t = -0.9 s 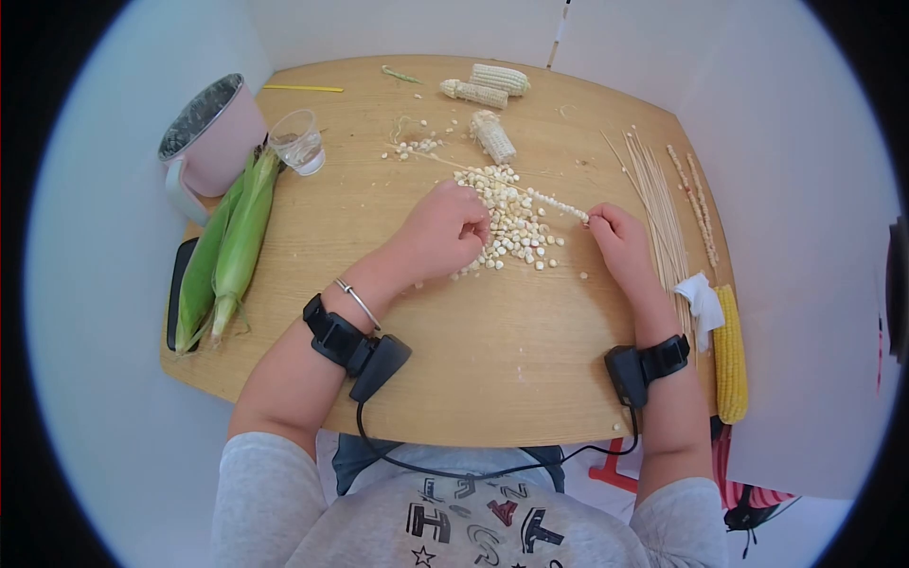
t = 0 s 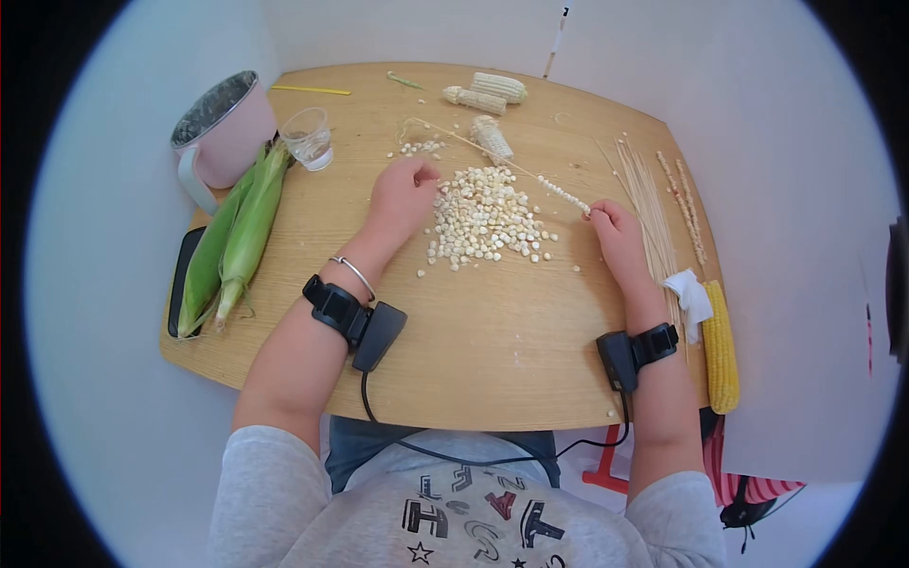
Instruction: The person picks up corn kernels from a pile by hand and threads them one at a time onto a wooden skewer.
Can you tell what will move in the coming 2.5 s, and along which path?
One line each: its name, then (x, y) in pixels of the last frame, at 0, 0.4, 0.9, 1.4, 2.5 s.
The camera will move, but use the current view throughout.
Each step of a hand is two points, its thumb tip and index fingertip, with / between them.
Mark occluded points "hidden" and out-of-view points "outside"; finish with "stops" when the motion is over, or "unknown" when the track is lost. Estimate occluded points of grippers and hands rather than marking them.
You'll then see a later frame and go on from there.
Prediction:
wooden skewer threaded with corn kernels: (511, 165) (509, 175) (507, 173) (510, 181) (505, 185)
white corn kernel: hidden hidden (441, 187) (420, 154) (409, 157)
left hand: (427, 183)/(431, 176) (426, 185)/(432, 178) (438, 180)/(434, 177) (411, 162)/(420, 157) (399, 157)/(410, 152)

